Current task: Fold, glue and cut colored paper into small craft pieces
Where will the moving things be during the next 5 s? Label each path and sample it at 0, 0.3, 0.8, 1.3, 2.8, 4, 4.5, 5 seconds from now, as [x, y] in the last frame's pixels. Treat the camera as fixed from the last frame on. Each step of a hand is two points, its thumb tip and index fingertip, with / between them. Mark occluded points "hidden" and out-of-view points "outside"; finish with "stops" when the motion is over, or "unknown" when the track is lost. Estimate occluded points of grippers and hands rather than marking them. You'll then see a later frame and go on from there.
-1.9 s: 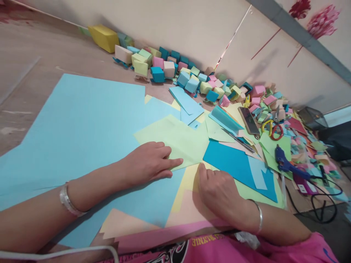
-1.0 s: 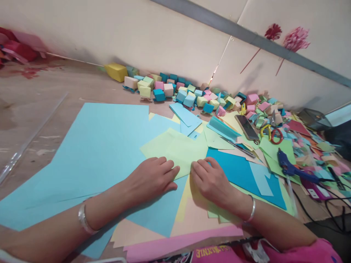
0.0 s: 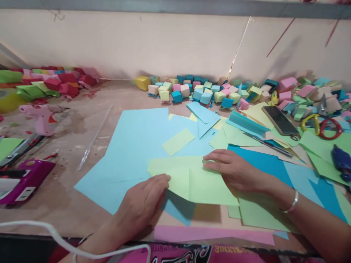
light green paper sheet: [195, 180] [194, 184] [202, 191] [203, 197] [196, 179] [192, 154] [192, 157] [192, 158]
left hand: [161, 190]/[168, 184] [161, 192]/[171, 186] [160, 188]/[175, 180] [157, 183]/[169, 179] [164, 177]/[169, 173] [165, 170]/[166, 156] [164, 170]/[166, 163] [163, 170]/[168, 163]
right hand: [221, 171]/[205, 167] [216, 187]/[201, 177] [212, 190]/[202, 181] [209, 193]/[198, 176] [210, 179]/[196, 173] [217, 159]/[212, 141] [220, 165]/[212, 159] [210, 184]/[210, 190]

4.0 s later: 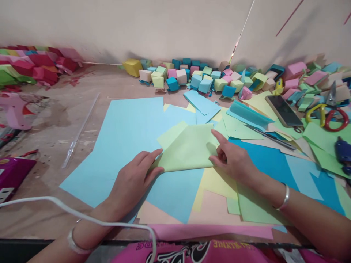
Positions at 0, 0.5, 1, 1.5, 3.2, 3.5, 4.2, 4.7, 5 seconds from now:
thin knife with black handle: [273, 138] [273, 138] [273, 138] [273, 138] [273, 138] [273, 138] [268, 133] [277, 143] [248, 165]
left hand: [160, 166]/[161, 151] [158, 166]/[161, 158] [157, 167]/[162, 159] [153, 182]/[166, 173] unknown
right hand: [215, 154]/[211, 134] [219, 160]/[211, 154] [208, 180]/[208, 186] [209, 183]/[207, 187] [218, 186]/[217, 189] [219, 187]/[216, 186] [280, 139]/[278, 136] [303, 158]/[287, 148] [277, 182]/[260, 171]

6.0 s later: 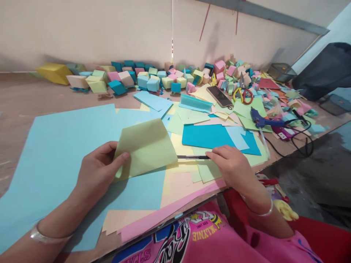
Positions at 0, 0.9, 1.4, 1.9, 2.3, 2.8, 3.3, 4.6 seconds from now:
light green paper sheet: [146, 148] [152, 151] [152, 150] [152, 149] [155, 150] [154, 154] [155, 154] [146, 156]
thin knife with black handle: [196, 157] [188, 163] [184, 165] [180, 168] [172, 171] [172, 172] [163, 175] [154, 180]
left hand: [130, 154]/[128, 149] [163, 185]/[173, 164] unknown
right hand: [217, 157]/[207, 154] [205, 164]/[197, 160] [199, 168]/[191, 164] [193, 171]/[187, 166] [185, 174]/[180, 169] [187, 176]/[177, 171] [178, 178]/[169, 172] [168, 181]/[160, 175]

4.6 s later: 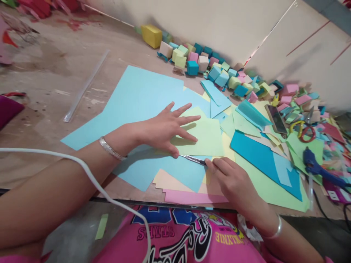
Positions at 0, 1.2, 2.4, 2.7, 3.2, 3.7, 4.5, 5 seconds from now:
light green paper sheet: [202, 137] [195, 138] [197, 139] [196, 137] [203, 136] [217, 140] [224, 126] [211, 143]
thin knife with black handle: [197, 161] [185, 161] [165, 166] [187, 150] [248, 117] [251, 127] stops
left hand: [178, 157]/[195, 143] [158, 152]/[184, 141] [157, 152]/[183, 141] [158, 152]/[183, 140] [190, 135]/[187, 119] [195, 137]/[193, 133] [200, 153]/[208, 154] [206, 136]/[191, 146]
right hand: [213, 170]/[207, 160] [202, 171]/[194, 161] [186, 171]/[179, 163] [216, 154]/[200, 145] [256, 129]/[252, 123] [238, 133]/[246, 114] [231, 144]/[225, 139] [229, 147]/[228, 141]

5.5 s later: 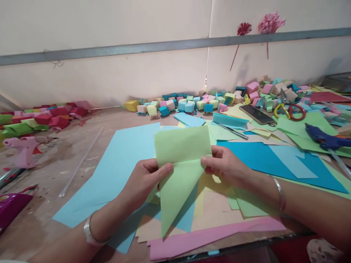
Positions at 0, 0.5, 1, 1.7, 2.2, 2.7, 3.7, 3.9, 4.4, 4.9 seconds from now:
light green paper sheet: [181, 164] [182, 176] [187, 192] [186, 220] [196, 236] [186, 193] [170, 163] [182, 173] [180, 173] [177, 169]
left hand: [175, 168]/[175, 174] [173, 166]/[176, 162] [165, 169]/[172, 173] [184, 196]/[168, 209] [187, 206]/[186, 219] [175, 174]/[169, 182] [172, 168]/[172, 171] [179, 180]/[177, 176] [176, 171]/[172, 160] [173, 164]/[169, 155]
right hand: [200, 164]/[198, 161] [203, 162]/[202, 157] [208, 164]/[206, 164] [202, 172]/[195, 179] [200, 204]/[205, 209] [203, 173]/[217, 177] [194, 175]/[191, 162] [200, 168]/[197, 163] [195, 162]/[199, 164] [196, 163]/[197, 160]

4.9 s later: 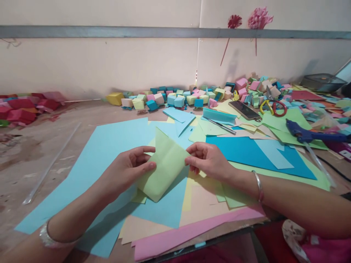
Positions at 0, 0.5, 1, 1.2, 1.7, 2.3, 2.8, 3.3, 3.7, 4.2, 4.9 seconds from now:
light green paper sheet: [163, 167] [155, 167] [154, 164] [155, 165] [163, 162] [163, 161] [164, 162] [164, 162] [164, 163] [167, 162] [162, 167]
thin knife with black handle: [222, 126] [215, 124] [195, 142] [193, 154] [191, 163] [190, 166] [191, 169] [192, 170] [188, 172] [182, 177] [176, 182]
left hand: [159, 162]/[155, 152] [148, 160]/[148, 157] [149, 158]/[145, 158] [149, 158]/[145, 159] [167, 175]/[178, 161] [168, 174]/[180, 161] unknown
right hand: [183, 160]/[185, 157] [224, 126]/[225, 127] [209, 141]/[205, 145] [205, 149]/[202, 154] [200, 159]/[197, 161] [204, 161]/[199, 164] [204, 167]/[203, 170] [205, 167]/[207, 175] [201, 168]/[204, 177] [193, 175]/[198, 182] [195, 182]/[182, 183]

